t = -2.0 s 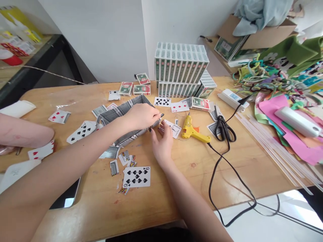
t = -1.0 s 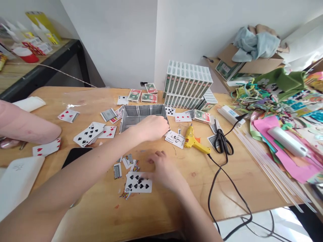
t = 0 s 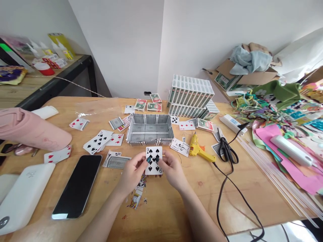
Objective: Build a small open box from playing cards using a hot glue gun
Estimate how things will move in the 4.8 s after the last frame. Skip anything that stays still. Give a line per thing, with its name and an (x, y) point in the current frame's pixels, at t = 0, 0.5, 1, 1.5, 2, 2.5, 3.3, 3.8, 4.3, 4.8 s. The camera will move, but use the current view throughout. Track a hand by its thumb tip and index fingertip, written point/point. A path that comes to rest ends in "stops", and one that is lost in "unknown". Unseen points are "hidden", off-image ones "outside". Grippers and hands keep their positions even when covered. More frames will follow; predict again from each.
left hand: (150, 160)/(153, 158) (153, 169)/(155, 155) (152, 163)/(150, 150) (149, 155)/(146, 154) (150, 157)/(149, 154) (150, 158)/(149, 154) (148, 157)/(147, 154) (150, 157)/(148, 155) (150, 157)/(149, 155) (152, 158)/(152, 155)
right hand: (156, 160)/(156, 158) (159, 163)/(161, 158) (152, 166)/(152, 163) (153, 158)/(154, 156) (155, 159)/(155, 156) (155, 160)/(157, 154) (156, 158)/(155, 157) (156, 158)/(156, 159) (156, 158)/(156, 158) (156, 161)/(157, 163)

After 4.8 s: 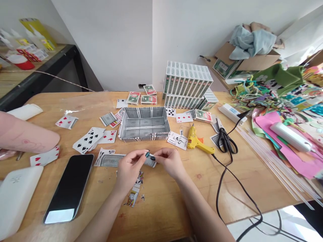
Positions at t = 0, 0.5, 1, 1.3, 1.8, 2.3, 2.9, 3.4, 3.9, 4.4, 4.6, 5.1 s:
nine of spades playing card: (150, 160) (146, 157) (146, 154) (141, 157) (142, 156) (147, 152) (148, 150) (155, 159) (158, 166) (157, 164) (153, 161) (149, 158)
left hand: (147, 155)/(147, 151) (143, 151)/(144, 152) (142, 148)/(143, 152) (136, 149)/(136, 159) (138, 148)/(141, 151) (143, 152)/(140, 164) (145, 152)/(146, 167) (152, 161)/(149, 177) (156, 166)/(153, 181) (155, 163)/(151, 180) (148, 157)/(144, 173) (140, 154)/(143, 157)
right hand: (152, 157)/(153, 159) (148, 155)/(150, 158) (148, 156)/(150, 158) (142, 161)/(143, 165) (142, 161)/(144, 164) (149, 156)/(150, 157) (150, 155)/(152, 156) (152, 156)/(150, 157) (151, 157)/(156, 160) (151, 150)/(153, 158) (152, 153)/(150, 154) (151, 154)/(152, 153)

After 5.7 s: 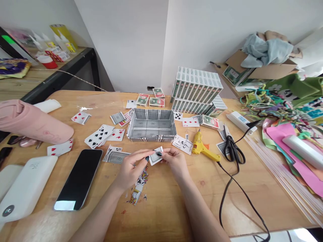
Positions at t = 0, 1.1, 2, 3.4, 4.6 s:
nine of spades playing card: (156, 156) (156, 156) (156, 157) (150, 160) (144, 148)
yellow hot glue gun: (200, 146) (200, 146) (200, 146) (200, 146) (175, 145)
left hand: (147, 159)/(155, 154) (147, 158)/(154, 153) (148, 158)/(154, 153) (145, 156)/(148, 153) (140, 150)/(141, 153)
right hand: (158, 152)/(159, 153) (159, 152)/(160, 154) (158, 154)/(160, 155) (162, 155)/(162, 160) (173, 151)/(172, 162)

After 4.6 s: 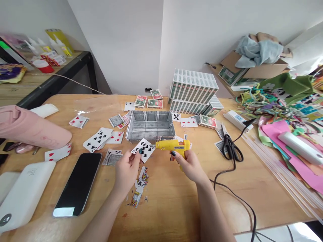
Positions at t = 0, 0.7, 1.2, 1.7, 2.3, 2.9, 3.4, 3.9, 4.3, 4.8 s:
nine of spades playing card: (144, 150) (148, 154) (148, 155) (148, 155) (148, 156) (148, 156) (148, 155) (148, 155) (148, 158) (142, 151)
yellow hot glue gun: (174, 145) (173, 145) (174, 146) (174, 146) (175, 146) (175, 146) (176, 146) (176, 146) (177, 146) (202, 142)
left hand: (140, 152)/(140, 154) (139, 155)/(142, 157) (139, 155)/(140, 161) (138, 155)/(139, 162) (139, 155)/(139, 162) (139, 155)/(139, 162) (139, 155)/(139, 161) (139, 155)/(139, 161) (138, 156)/(140, 161) (135, 153)/(134, 162)
right hand: (172, 152)/(171, 163) (169, 152)/(180, 162) (171, 152)/(178, 162) (171, 153)/(175, 159) (171, 153)/(172, 157) (172, 153)/(175, 159) (172, 153)/(178, 159) (172, 153)/(180, 160) (173, 152)/(179, 159) (197, 148)/(203, 141)

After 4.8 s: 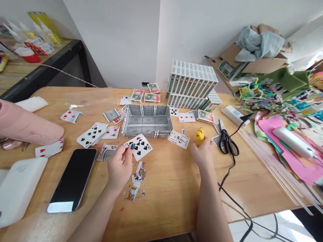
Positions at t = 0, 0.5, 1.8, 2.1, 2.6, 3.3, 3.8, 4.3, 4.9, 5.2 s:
nine of spades playing card: (138, 147) (131, 142) (149, 155) (149, 155) (149, 156) (149, 157) (145, 159) (147, 163) (148, 168) (147, 171)
cut strip of a face card: (136, 183) (136, 183) (158, 149) (158, 149) (158, 149) (160, 150) (154, 153) (153, 155) (153, 159) (153, 161)
left hand: (131, 148)/(130, 158) (128, 145)/(128, 152) (139, 151)/(142, 156) (140, 152)/(143, 155) (139, 152)/(145, 152) (141, 153)/(146, 149) (138, 146)/(145, 151) (149, 156)/(150, 152) (149, 161)/(150, 161) (148, 164)/(147, 168)
right hand: (195, 143)/(201, 136) (153, 168)/(147, 167) (161, 148)/(158, 148) (161, 148)/(158, 149) (162, 148)/(160, 150) (163, 147)/(162, 151) (158, 153)/(156, 155) (158, 156)/(156, 158) (158, 158)/(155, 162) (158, 159)/(154, 163)

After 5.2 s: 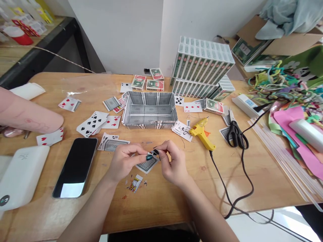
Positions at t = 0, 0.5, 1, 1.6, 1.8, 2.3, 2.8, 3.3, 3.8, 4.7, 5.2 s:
nine of spades playing card: (148, 163) (147, 154) (152, 157) (153, 162) (153, 164) (152, 165) (151, 160) (149, 154) (143, 149) (154, 145) (146, 119)
cut strip of a face card: (154, 153) (149, 139) (150, 141) (154, 145) (154, 146) (152, 146) (151, 142) (146, 138) (137, 134) (141, 137) hidden
left hand: (149, 155)/(148, 159) (146, 148)/(144, 150) (148, 151)/(145, 155) (152, 155)/(147, 159) (152, 156)/(147, 160) (153, 156)/(147, 159) (150, 152)/(146, 155) (146, 147)/(144, 150) (139, 143)/(137, 146) (148, 151)/(158, 147) (143, 116)/(149, 116)
right hand: (159, 151)/(156, 155) (149, 150)/(152, 153) (149, 154)/(155, 158) (155, 144)/(157, 149) (155, 144)/(158, 151) (154, 146)/(157, 151) (154, 142)/(154, 148) (151, 144)/(152, 148) (146, 151)/(146, 154) (159, 140)/(162, 151) (163, 136)/(163, 147)

